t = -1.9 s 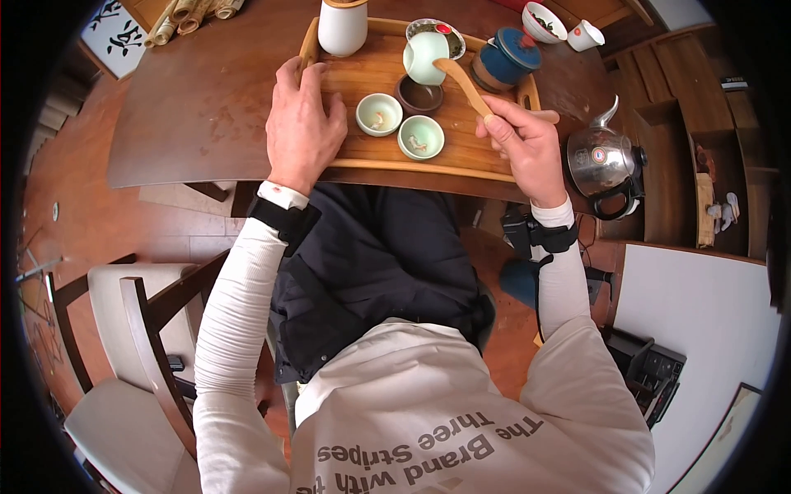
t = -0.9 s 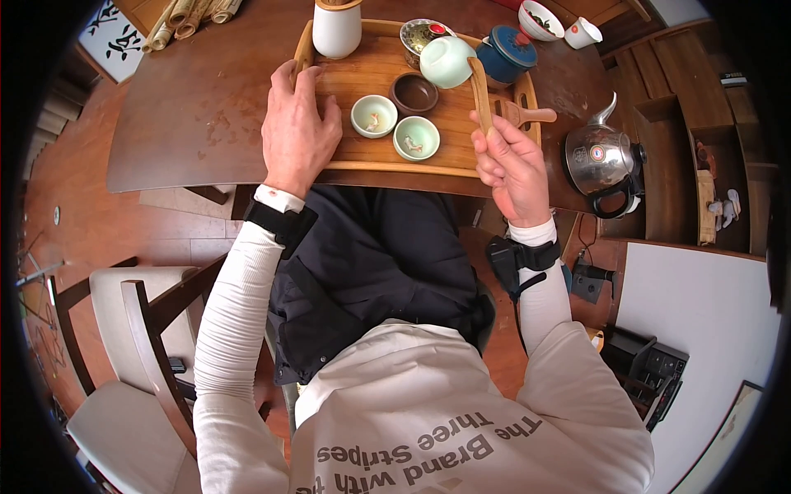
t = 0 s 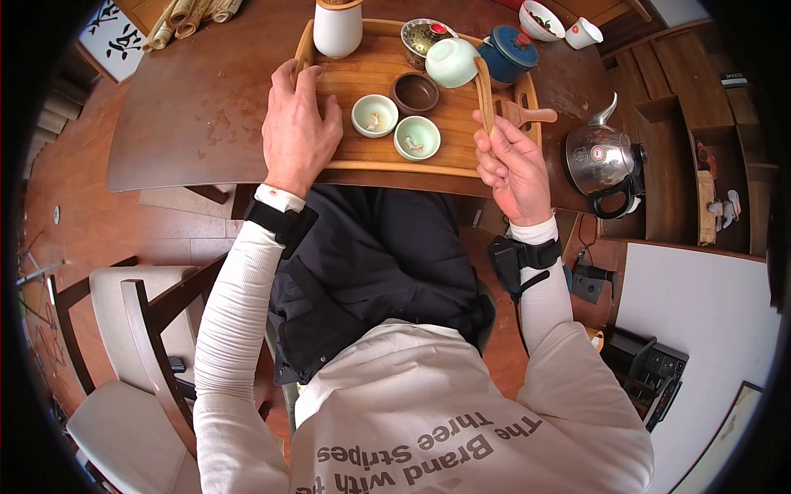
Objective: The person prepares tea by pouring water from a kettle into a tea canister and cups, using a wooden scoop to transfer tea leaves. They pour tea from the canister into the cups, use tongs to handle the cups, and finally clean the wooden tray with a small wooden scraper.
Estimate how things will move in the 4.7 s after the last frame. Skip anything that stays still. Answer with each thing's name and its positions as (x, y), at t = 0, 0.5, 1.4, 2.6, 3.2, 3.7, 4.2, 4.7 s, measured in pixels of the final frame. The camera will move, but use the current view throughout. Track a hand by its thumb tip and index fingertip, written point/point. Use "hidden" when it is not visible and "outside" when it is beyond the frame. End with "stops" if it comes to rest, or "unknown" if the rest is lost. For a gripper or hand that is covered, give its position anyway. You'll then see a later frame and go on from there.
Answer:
pale green teacup: (451, 62) (456, 64) (465, 68) (468, 106) stops
pale green teacup: (374, 116) (374, 116) (374, 116) (374, 116) (396, 68) (454, 49) (472, 47) (461, 55)
bamboo tongs: (486, 101) (490, 103) (497, 105) (418, 131) (457, 93) (494, 85) (505, 91) (494, 97)

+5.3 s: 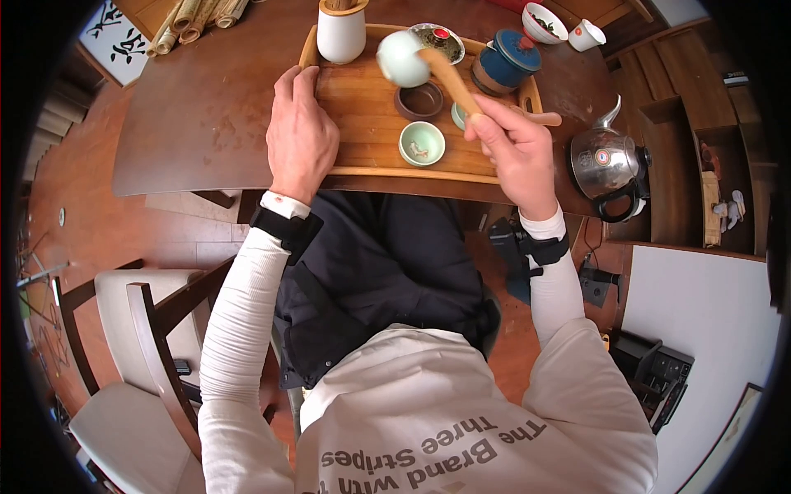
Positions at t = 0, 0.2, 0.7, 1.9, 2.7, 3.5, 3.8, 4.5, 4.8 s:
pale green teacup: (403, 59) (359, 115) (351, 119) (375, 115) stops
dark brown teacup: (419, 100) (419, 100) (419, 100) (419, 100) (419, 100) (429, 83) (496, 64) (651, 151) (649, 166)
bamboo tongs: (457, 90) (427, 89) (402, 123) (458, 88) (502, 161) stops
steel kettle lid with black knob: (639, 157) (639, 157) (639, 157) (639, 157) (639, 157) (639, 157) (643, 158) (669, 182) (669, 182)
left hand: (313, 104)/(314, 70) (307, 106)/(305, 67) (313, 102)/(314, 69) (316, 103)/(318, 76) (340, 96)/(327, 69) (447, 102)/(422, 67) (521, 91)/(489, 54) (641, 154)/(662, 141) (649, 152)/(670, 162)
right hand: (478, 118)/(463, 98) (455, 110)/(442, 86) (436, 131)/(417, 119) (501, 96)/(470, 82) (518, 170)/(518, 165) (656, 174)/(668, 165) (639, 159)/(651, 148) (663, 187)/(676, 186) (662, 186)/(676, 187)

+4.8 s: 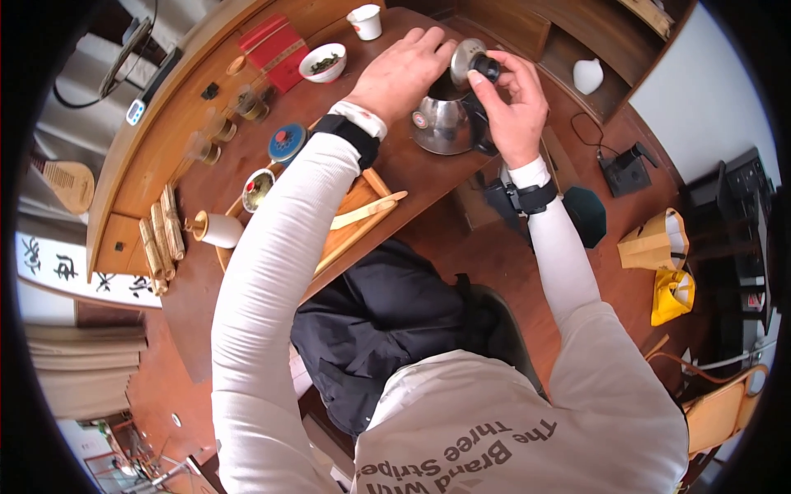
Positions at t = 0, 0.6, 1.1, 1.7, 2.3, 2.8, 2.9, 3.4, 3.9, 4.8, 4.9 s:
pale green teacup: (270, 260) (270, 260) (270, 260) (270, 260) (270, 260) (270, 260) (270, 260) (269, 255) (244, 263) (210, 314) (205, 319)
pale green teacup: (298, 258) (298, 258) (298, 258) (298, 258) (298, 258) (298, 258) (298, 258) (299, 258) (276, 265) (226, 308) (226, 308)
dark brown teacup: (442, 82) (314, 145) (262, 230) (226, 265) (212, 291) stops
steel kettle lid with black knob: (476, 64) (451, 66) (441, 78) stops
left hand: (427, 71)/(453, 48) (338, 145)/(303, 139) (274, 232)/(251, 226) (235, 267)/(214, 262) (217, 286)/(204, 288) (273, 269)/(241, 258) (281, 263)/(249, 252) (281, 262)/(276, 261) (261, 269)/(255, 267) (218, 297)/(208, 302) (235, 271)/(220, 272)
right hand: (472, 78)/(488, 57) (447, 72)/(457, 50) (441, 95)/(442, 83) (414, 150)/(416, 158) (409, 153)/(411, 156) stops

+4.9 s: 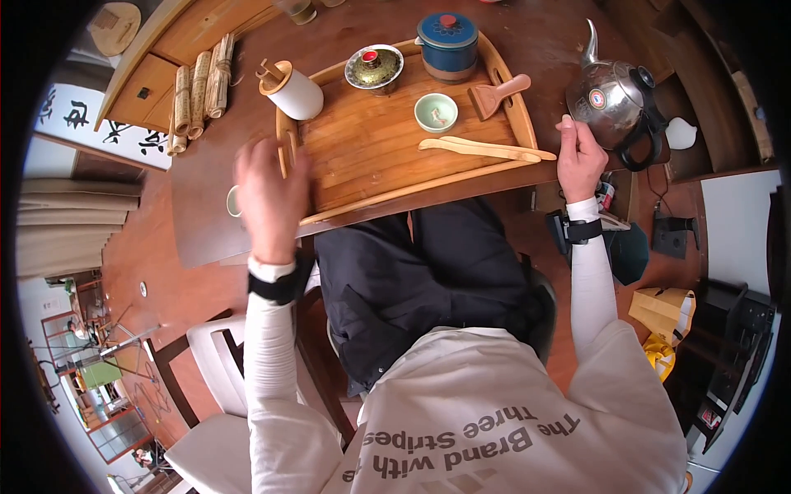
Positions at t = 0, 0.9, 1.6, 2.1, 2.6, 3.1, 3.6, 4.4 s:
pale green teacup: (435, 112) (244, 130) (256, 131) stops
white tea utensil holder: (293, 91) (293, 91) (293, 91) (294, 93) (278, 65) (285, 61) stops
blue lidded tea canister: (447, 46) (447, 46) (447, 46) (441, 50) outside (425, 7) (416, 6) (416, 6)
patterned lidded tea bowl: (373, 68) (373, 68) (373, 68) (373, 68) (373, 68) (373, 68) (370, 69) (370, 26)
left hand: (305, 150)/(280, 144) (268, 133)/(247, 128) (264, 128)/(250, 123) (295, 94)/(271, 60) (271, 62)/(251, 45) (287, 48)/(267, 43) (292, 45)/(272, 38) (461, 144)/(472, 129)
right hand: (564, 121)/(563, 123) (565, 121)/(562, 124) (460, 55)/outside (440, 57)/(411, 8) (417, 1)/outside (414, 9)/outside (371, 88)/(335, 51) (345, 41)/outside

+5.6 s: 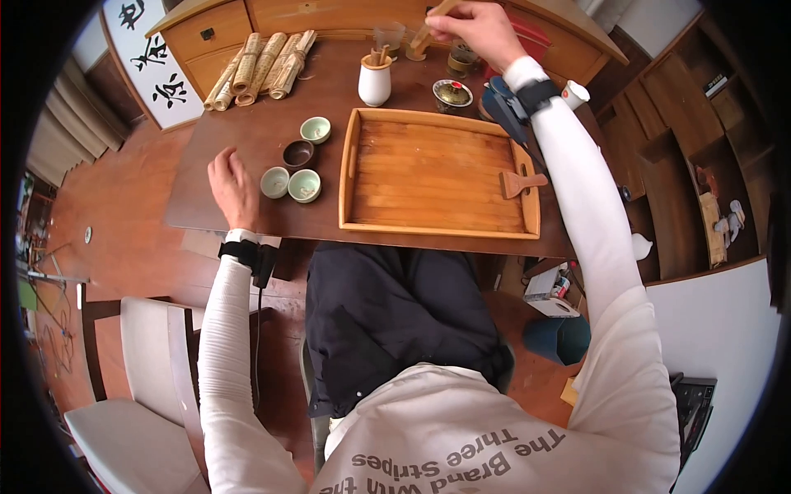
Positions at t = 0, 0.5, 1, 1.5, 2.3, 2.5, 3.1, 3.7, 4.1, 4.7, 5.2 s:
bamboo tongs: (435, 17) (386, 22) (376, 55) (376, 55) (376, 55) hidden hidden hidden hidden hidden hidden
small wooden scraper: (520, 183) (520, 183) (520, 183) (521, 183) (455, 151) (457, 151) (395, 127) (411, 154) (422, 173) (447, 184) (512, 186)
left hand: (238, 153)/(236, 147) (229, 176)/(230, 170) (235, 174)/(232, 171) (236, 173)/(234, 167) (239, 174)/(235, 169) stops
right hand: (429, 22)/(428, 20) (376, 38)/(383, 35) (393, 49)/(397, 48) (536, 193)/(542, 181) (453, 134)/(457, 133) (453, 131)/(455, 134) (390, 125)/(400, 118) (369, 150)/(372, 142) (413, 162)/(415, 159) (442, 170)/(443, 170) (515, 174)/(516, 174)

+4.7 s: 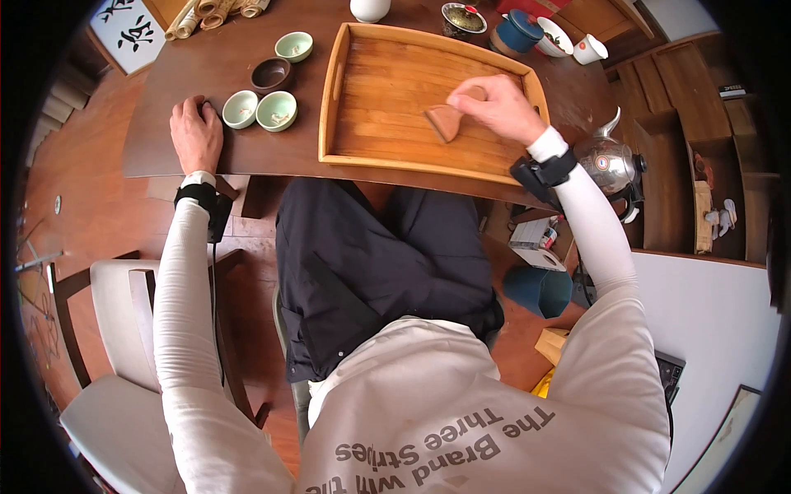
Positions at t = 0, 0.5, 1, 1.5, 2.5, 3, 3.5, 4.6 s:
small wooden scraper: (450, 116) (528, 130) (541, 153) (566, 144) (545, 160) (534, 160) (531, 147) (534, 129)
left hand: (206, 102)/(200, 99) (205, 103)/(200, 98) (206, 102)/(199, 98) (205, 103)/(200, 99) (206, 103)/(200, 99) (206, 103)/(200, 99) (201, 102)/(194, 97) (299, 87)/(276, 95)
right hand: (450, 99)/(449, 100) (533, 116)/(532, 117) (545, 146)/(539, 149) (567, 147)/(562, 140) (559, 150)/(550, 156) (550, 149)/(541, 159) (545, 129)/(540, 138) (538, 106)/(547, 125)

